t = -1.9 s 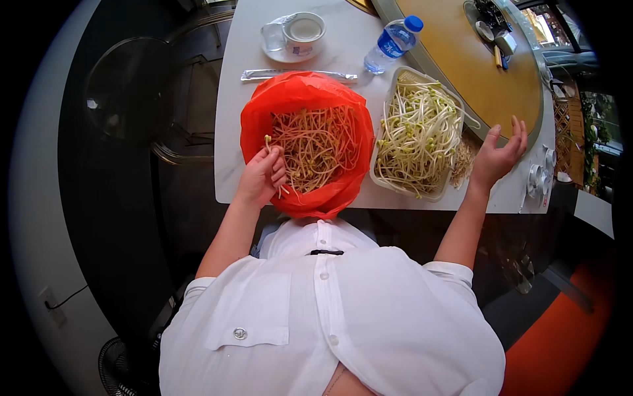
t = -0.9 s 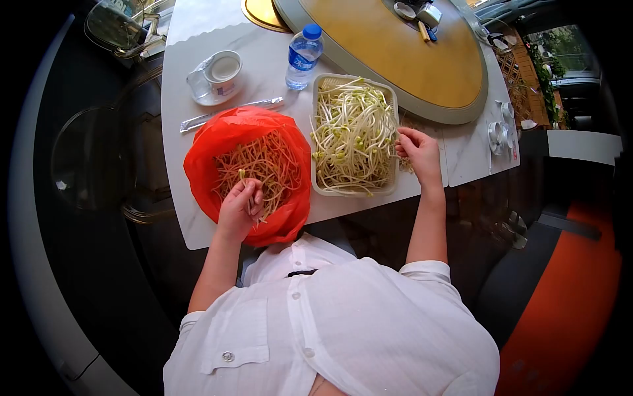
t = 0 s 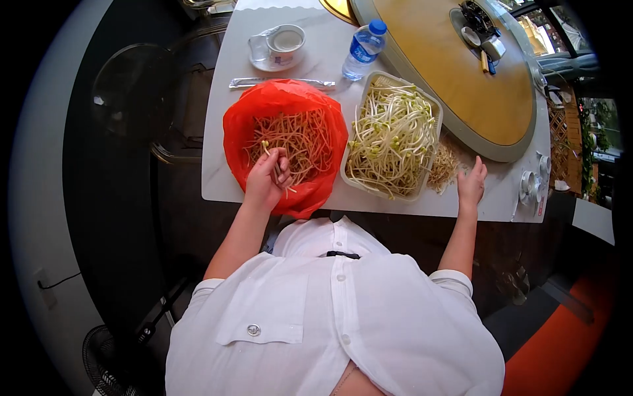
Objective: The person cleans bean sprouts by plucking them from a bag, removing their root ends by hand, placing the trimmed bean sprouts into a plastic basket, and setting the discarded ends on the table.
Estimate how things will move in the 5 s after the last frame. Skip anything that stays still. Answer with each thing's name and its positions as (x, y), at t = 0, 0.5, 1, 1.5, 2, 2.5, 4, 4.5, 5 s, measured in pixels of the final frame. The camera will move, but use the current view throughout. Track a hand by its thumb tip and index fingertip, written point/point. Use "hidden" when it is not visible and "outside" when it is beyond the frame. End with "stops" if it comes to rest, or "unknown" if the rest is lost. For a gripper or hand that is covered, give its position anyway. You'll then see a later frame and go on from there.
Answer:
small bunch of bean sprouts: (274, 163) (247, 167) (243, 162) (273, 132) (261, 120) (265, 129) (280, 140) (361, 155) (426, 164)
long pale bean sprout: hidden hidden (290, 130) (283, 122) (292, 131) (280, 121) hidden hidden hidden
left hand: (273, 150)/(283, 151) (241, 153)/(251, 151) (243, 149)/(252, 149) (283, 130)/(288, 124) (259, 114)/(266, 118) (264, 117)/(276, 118) (280, 145)/(282, 152) (366, 154)/(366, 164) (436, 164)/(433, 172)
right hand: (467, 164)/(479, 152) (294, 139)/(292, 129) (292, 139)/(292, 138) (281, 140)/(283, 143) (290, 124)/(285, 124) (273, 137)/(280, 150) (298, 145)/(302, 147) (385, 164)/(378, 165) (460, 169)/(453, 169)

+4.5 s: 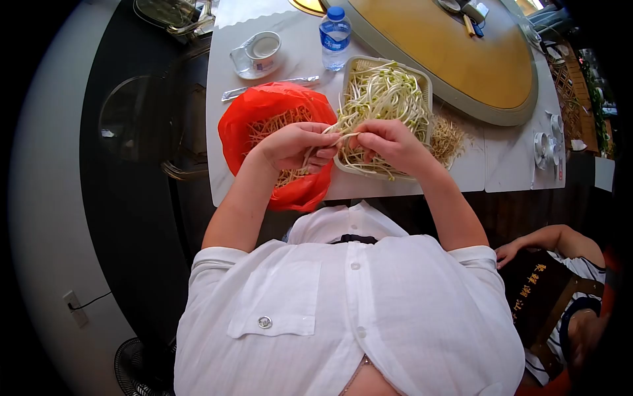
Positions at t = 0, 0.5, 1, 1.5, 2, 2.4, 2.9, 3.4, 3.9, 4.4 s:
small bunch of bean sprouts: (334, 137) (406, 134) (360, 56) (373, 61) hidden hidden hidden hidden hidden hidden
small bunch of bean sprouts: hidden hidden hidden hidden hidden hidden (247, 141) (245, 133) (264, 136) (283, 143)
left hand: (337, 134)/(341, 144) (417, 131)/(417, 141) (368, 53)/(364, 57) (369, 56)/(366, 60) (294, 154)/(284, 156) (276, 155)/(266, 152) (249, 148)/(248, 149) (243, 143)/(252, 142) (259, 144)/(270, 143) (278, 146)/(282, 152)
right hand: (360, 141)/(355, 144) (451, 134)/(443, 135) (457, 141)/(458, 133) (468, 136)/(467, 131) (408, 126)/(406, 111) (301, 168)/(303, 162) (290, 146)/(292, 142) (253, 132)/(252, 131) (273, 126)/(272, 126) (299, 127)/(297, 122)

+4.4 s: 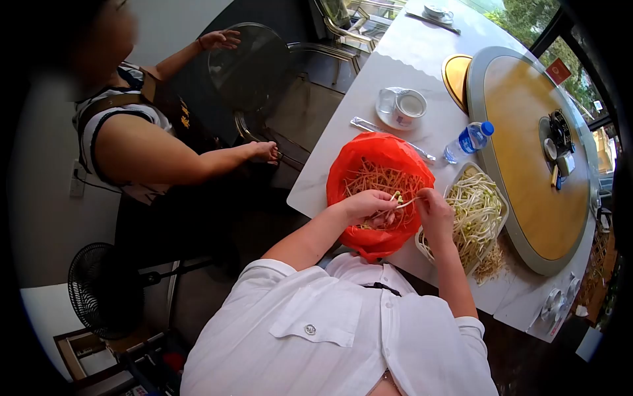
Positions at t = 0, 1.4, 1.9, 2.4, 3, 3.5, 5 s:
small bunch of bean sprouts: (401, 202) (517, 216) (503, 209) hidden hidden hidden hidden
left hand: (396, 201)/(396, 208) (520, 200)/(522, 218) (511, 197)/(507, 210) (498, 212)/(492, 206) (422, 200)/(426, 193) (378, 182)/(372, 158) (380, 167)/(377, 156)
right hand: (420, 198)/(421, 194) (522, 223)/(527, 220) (520, 253)/(520, 253) (509, 267)/(511, 265) (511, 239)/(523, 227) (400, 205)/(405, 205) (426, 176)/(430, 178)

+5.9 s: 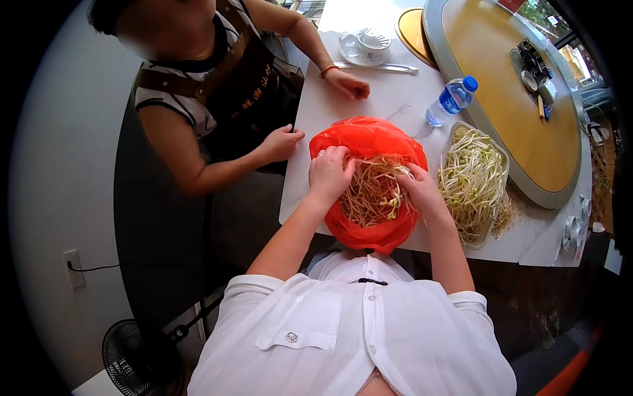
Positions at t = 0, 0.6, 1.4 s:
left hand: (351, 161)/(346, 152) (353, 146)/(348, 145) (356, 184)/(353, 182)
right hand: (399, 175)/(396, 165) (393, 208)/(385, 186) (391, 181)/(386, 178)

